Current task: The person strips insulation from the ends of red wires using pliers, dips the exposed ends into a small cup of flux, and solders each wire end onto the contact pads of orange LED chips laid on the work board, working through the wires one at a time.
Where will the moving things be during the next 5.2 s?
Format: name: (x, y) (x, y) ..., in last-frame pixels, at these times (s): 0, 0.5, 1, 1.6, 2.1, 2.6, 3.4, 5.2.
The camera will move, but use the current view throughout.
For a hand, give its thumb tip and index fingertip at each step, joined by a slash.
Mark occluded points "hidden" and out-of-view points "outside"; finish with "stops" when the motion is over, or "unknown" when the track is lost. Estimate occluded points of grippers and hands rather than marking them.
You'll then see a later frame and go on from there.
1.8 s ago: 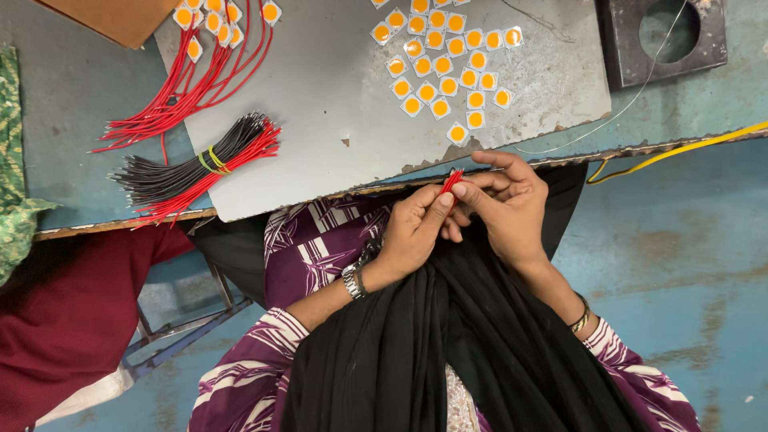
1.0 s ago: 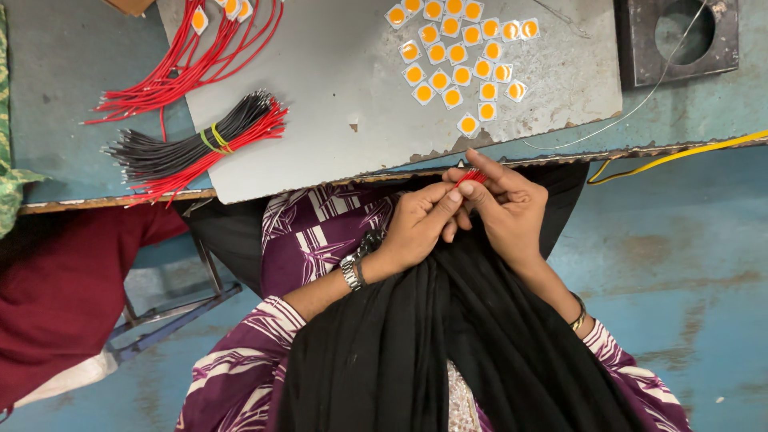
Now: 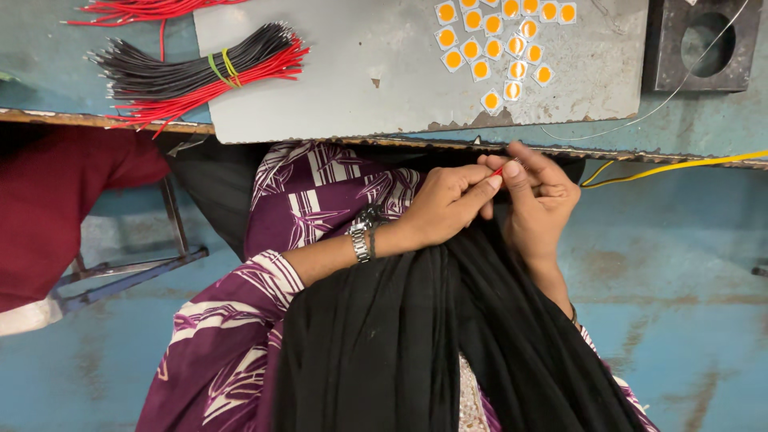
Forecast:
bunch of short red wires: (497, 173) (506, 179) (498, 191) (492, 175) (495, 189) (514, 188) (510, 189) (467, 162)
left hand: (495, 180)/(497, 196) (504, 191)/(508, 195) (488, 205)/(498, 195) (486, 189)/(493, 190) (488, 200)/(487, 195) (511, 199)/(509, 191) (509, 199)/(508, 186) (459, 167)/(463, 182)
right hand: (509, 163)/(512, 141) (518, 175)/(544, 134) (505, 193)/(490, 181) (502, 176)/(489, 167) (504, 185)/(493, 176) (527, 186)/(515, 176) (532, 186)/(518, 172) (608, 32)/outside

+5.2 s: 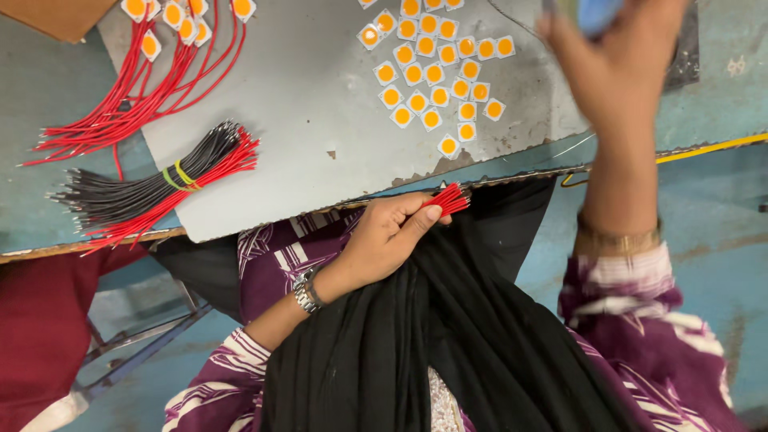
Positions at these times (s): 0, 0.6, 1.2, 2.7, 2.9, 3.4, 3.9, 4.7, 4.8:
bunch of short red wires: (444, 200) (474, 217) (472, 229) (467, 226) (470, 230) (473, 234) (474, 238) (463, 235) (463, 233)
small blue flux cup: (590, 12) (532, 203) (514, 212) (511, 201) (505, 207) (497, 212) (502, 209) (513, 203) (512, 203)
left hand: (436, 209)/(445, 218) (465, 216)/(452, 242) (462, 227)/(445, 252) (459, 223)/(436, 240) (462, 227)/(436, 242) (464, 232)/(445, 244) (465, 238)/(444, 247) (455, 234)/(444, 236) (453, 232)/(445, 231)
right hand: (554, 53)/outside (512, 218)/(611, 193) (498, 222)/(592, 211) (498, 214)/(597, 195) (492, 217)/(591, 199) (487, 223)/(582, 203) (493, 221)/(588, 203) (501, 216)/(606, 195) (500, 217)/(604, 195)

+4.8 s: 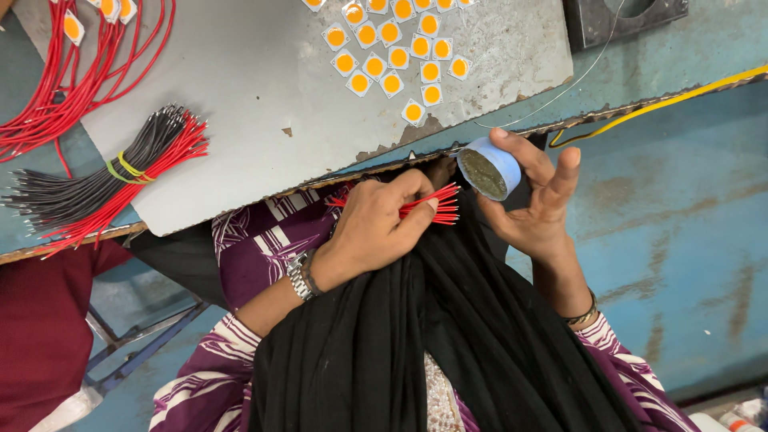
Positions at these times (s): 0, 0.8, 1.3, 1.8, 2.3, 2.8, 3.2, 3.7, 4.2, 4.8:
bunch of short red wires: (439, 204) (426, 198) (430, 201) (429, 197) (427, 196) (424, 203) stops
small blue flux cup: (488, 168) (484, 168) (482, 173) (482, 165) (483, 165) (480, 173) (475, 180) (475, 183) (474, 182) (482, 175)
right hand: (481, 184)/(577, 151) (475, 185)/(574, 152) (474, 190)/(581, 150) (470, 193)/(585, 118) (468, 195)/(581, 118) (468, 191)/(574, 141) (463, 193)/(565, 152) (464, 196)/(566, 156) (463, 198)/(568, 151) (467, 200)/(588, 140)

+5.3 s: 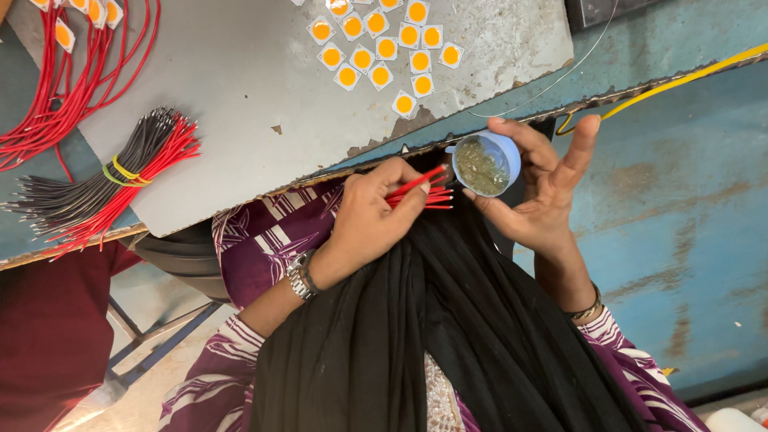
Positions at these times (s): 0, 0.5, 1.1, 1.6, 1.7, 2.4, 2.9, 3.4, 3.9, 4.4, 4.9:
bunch of short red wires: (422, 190) (410, 183) (399, 195) (404, 195) (404, 194) (404, 191) (413, 199) (422, 201) (417, 210) (425, 213) (430, 216)
small blue flux cup: (486, 164) (477, 162) (453, 176) (450, 180) (451, 179) (460, 171) (452, 178) (446, 184) (452, 180) (445, 188) (441, 187)
left hand: (423, 187)/(417, 188) (406, 182)/(400, 186) (395, 194)/(380, 201) (405, 196)/(384, 201) (404, 195)/(384, 201) (406, 188)/(405, 178) (417, 201)/(415, 183) (421, 204)/(421, 187) (414, 211)/(413, 198) (422, 215)/(422, 201) (421, 218)/(423, 206)
right hand: (472, 188)/(594, 121) (465, 187)/(581, 115) (447, 195)/(545, 134) (447, 198)/(537, 139) (448, 197)/(537, 139) (454, 189)/(548, 132) (450, 195)/(541, 141) (441, 202)/(536, 145) (447, 197)/(547, 140) (441, 205)/(536, 149) (442, 203)/(527, 156)

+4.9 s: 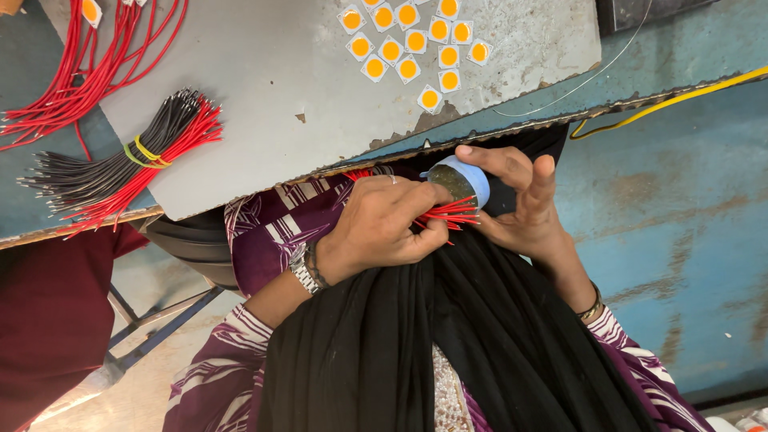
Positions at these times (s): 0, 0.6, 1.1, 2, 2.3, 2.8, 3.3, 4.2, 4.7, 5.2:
bunch of short red wires: (446, 212) (427, 178) (422, 183) (430, 188) (434, 191) (431, 189) (425, 187) (421, 219) (422, 216) (426, 190)
small blue flux cup: (458, 185) (493, 157) (485, 167) (473, 175) (474, 176) (474, 174) (471, 176) (464, 190) (469, 184) (490, 165)
left hand: (437, 215)/(440, 202) (436, 185)/(420, 185) (430, 192)/(405, 195) (432, 201)/(409, 199) (434, 203)/(414, 201) (434, 203)/(413, 201) (440, 195)/(432, 178) (441, 215)/(415, 204) (439, 213)/(412, 202) (436, 199)/(429, 187)
right hand: (455, 201)/(553, 157) (476, 177)/(601, 129) (468, 184)/(589, 137) (462, 190)/(572, 146) (460, 191)/(572, 146) (462, 189)/(570, 144) (461, 192)/(571, 145) (452, 206)/(561, 162) (456, 200)/(569, 157) (472, 182)/(597, 139)

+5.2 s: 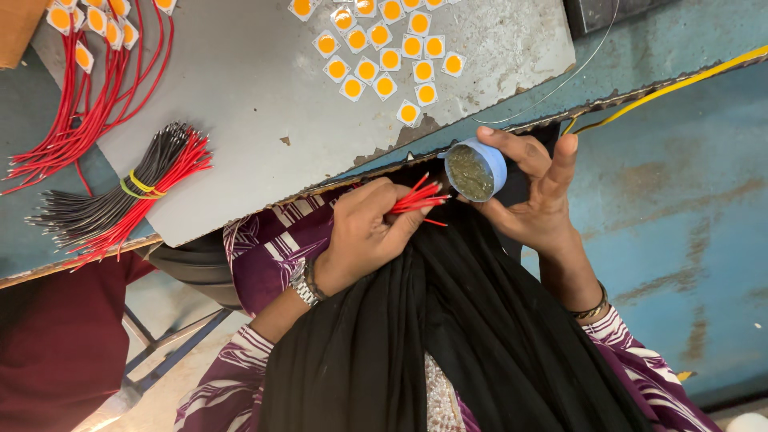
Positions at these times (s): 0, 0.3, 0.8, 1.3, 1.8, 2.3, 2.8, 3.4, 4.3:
bunch of short red wires: (414, 199) (406, 187) (403, 192) (401, 191) (407, 195) (403, 192) (394, 184) (409, 188) (405, 185)
small blue flux cup: (475, 170) (468, 175) (457, 184) (450, 192) (446, 197) (467, 183) (474, 172) (460, 185) (463, 183)
left hand: (425, 208)/(417, 196) (422, 198)/(418, 194) (415, 207)/(408, 210) (414, 208)/(411, 211) (415, 208)/(403, 211) (418, 209)/(412, 212) (419, 192)/(403, 197) (431, 190)/(412, 191) (432, 189)/(413, 189)

